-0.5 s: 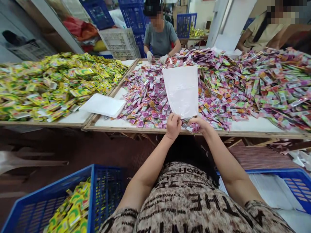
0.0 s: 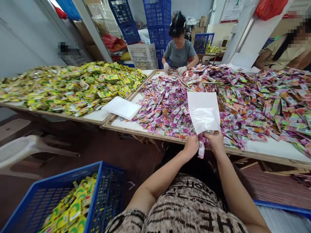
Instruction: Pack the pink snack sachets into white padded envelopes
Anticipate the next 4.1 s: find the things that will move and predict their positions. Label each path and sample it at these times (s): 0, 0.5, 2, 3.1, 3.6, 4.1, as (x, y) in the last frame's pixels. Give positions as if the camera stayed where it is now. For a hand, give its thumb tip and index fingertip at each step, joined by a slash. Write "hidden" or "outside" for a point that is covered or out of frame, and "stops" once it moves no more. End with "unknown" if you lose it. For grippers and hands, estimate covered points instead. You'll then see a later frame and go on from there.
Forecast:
white padded envelope: (204, 113) (196, 120) (205, 131) (202, 131) (198, 132) (197, 133)
bunch of pink snack sachets: (206, 137) (198, 143) (203, 155) hidden (198, 147) hidden
left hand: (199, 140)/(201, 143) (196, 144)/(198, 145) (204, 158)/(206, 160) (205, 145)/(203, 138) (203, 149)/(205, 148) (197, 149)/(197, 147)
right hand: (203, 133)/(206, 130) (195, 138)/(197, 137) (206, 147)/(206, 147) (197, 139)/(195, 139) (194, 142)/(195, 140) unknown

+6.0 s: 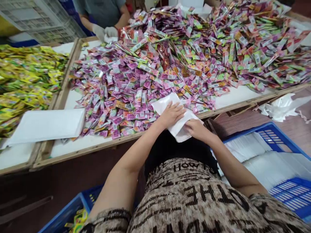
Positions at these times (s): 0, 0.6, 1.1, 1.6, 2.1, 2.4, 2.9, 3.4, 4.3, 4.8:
white padded envelope: (175, 115) (176, 114) (175, 113) (175, 114) (172, 110) (171, 111) (205, 91) hidden hidden hidden
left hand: (185, 113)/(189, 109) (177, 136)/(184, 124) (180, 134)/(183, 125) (173, 135)/(177, 133) (164, 120)/(163, 128) (165, 118)/(159, 120) (161, 118)/(158, 119) (155, 120)/(154, 122) (97, 148)/(102, 142) unknown
right hand: (185, 126)/(181, 125) (191, 131)/(188, 132) (204, 134)/(205, 135) (197, 128)/(193, 122) (186, 113)/(194, 120) (181, 113)/(184, 111) (218, 87)/(214, 92) (216, 61)/(213, 63) (160, 130)/(159, 123) (157, 131)/(159, 125)

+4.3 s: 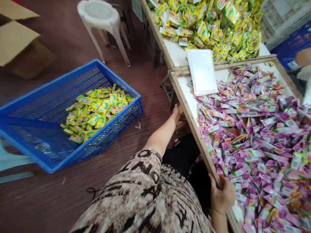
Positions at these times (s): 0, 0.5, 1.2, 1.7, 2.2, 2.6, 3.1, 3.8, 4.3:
bunch of pink snack sachets: hidden hidden hidden hidden (220, 119) (231, 131) (243, 136) (220, 132) (219, 125)
right hand: (212, 178)/(220, 177) (210, 175)/(220, 179) (210, 178)/(218, 179) (211, 178)/(218, 179) (213, 179)/(216, 178) (237, 181)/(236, 172) (258, 154)/(257, 151) (229, 150)/(228, 149) (233, 148)/(234, 144)

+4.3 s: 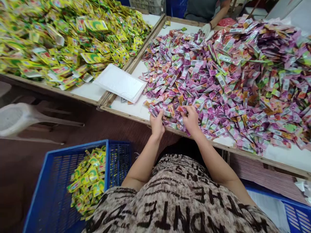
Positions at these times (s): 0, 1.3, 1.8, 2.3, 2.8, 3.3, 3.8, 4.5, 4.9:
bunch of pink snack sachets: (155, 111) (148, 117) (133, 106) (133, 106) (131, 106) (131, 106) (132, 106) (174, 114) (173, 119)
pink and orange snack sachet: hidden hidden (178, 83) (171, 83) (156, 84) (148, 106) (180, 105) (183, 108) (174, 114)
left hand: (166, 109)/(161, 112) (156, 114)/(151, 110) (134, 99)/(135, 101) (134, 99)/(134, 100) (130, 99)/(131, 100) (130, 99)/(131, 100) (131, 100)/(132, 100) (186, 120)/(184, 110) (183, 124)/(179, 115)
right hand: (181, 112)/(180, 109) (173, 110)/(173, 114) (173, 90)/(174, 89) (173, 88)/(173, 86) (154, 90)/(156, 88) (152, 104)/(152, 105) (176, 108)/(180, 104) (179, 109)/(180, 107) (178, 118)/(175, 107)

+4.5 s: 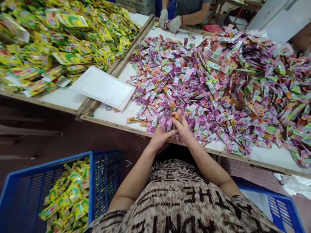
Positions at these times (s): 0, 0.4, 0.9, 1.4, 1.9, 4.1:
bunch of pink snack sachets: (166, 123) (165, 128) (152, 132) (147, 121) (138, 123) hidden
pink and orange snack sachet: (176, 116) (166, 123) hidden hidden hidden hidden
left hand: (179, 129)/(176, 118) (176, 134)/(171, 123) (164, 131)/(157, 126) (152, 114)/(151, 115) (141, 120)/(141, 119) unknown
right hand: (171, 119)/(172, 115) (171, 129)/(167, 116) (164, 138)/(163, 124) (167, 133)/(165, 132) (168, 124)/(163, 120) (231, 140)/(227, 136)

